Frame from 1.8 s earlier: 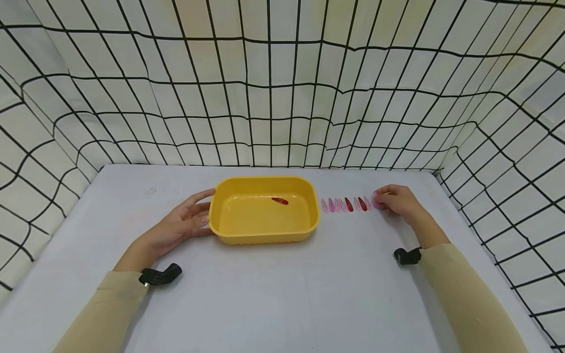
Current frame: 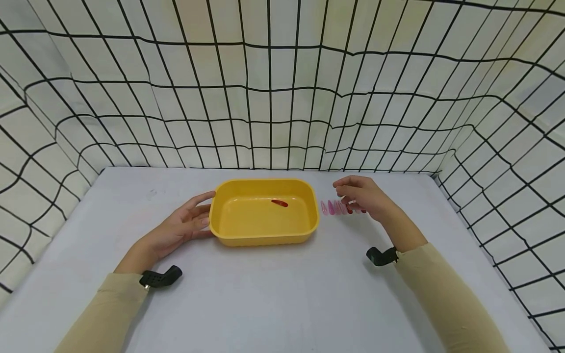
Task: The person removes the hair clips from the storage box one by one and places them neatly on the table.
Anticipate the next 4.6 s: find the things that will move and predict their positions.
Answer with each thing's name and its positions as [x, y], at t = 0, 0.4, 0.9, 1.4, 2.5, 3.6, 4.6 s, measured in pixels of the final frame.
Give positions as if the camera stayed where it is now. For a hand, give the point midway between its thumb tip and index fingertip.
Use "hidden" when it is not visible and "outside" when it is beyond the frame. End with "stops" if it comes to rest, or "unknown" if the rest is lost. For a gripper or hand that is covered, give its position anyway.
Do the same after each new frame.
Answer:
dark red hair clip: [280, 203] [280, 203] [280, 203] [280, 203] [274, 211] [267, 197] [284, 192]
right hand: [324, 188] [299, 187] [272, 188] [262, 192] [258, 206] [256, 200] [272, 188]

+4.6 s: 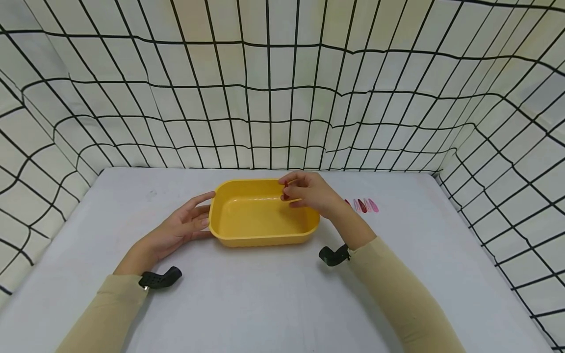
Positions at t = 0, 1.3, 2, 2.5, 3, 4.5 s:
dark red hair clip: [284, 192] [338, 194] [366, 194] [378, 196] [382, 200] [382, 205]
right hand: [271, 188] [325, 188] [355, 187] [365, 189] [369, 194] [370, 198]

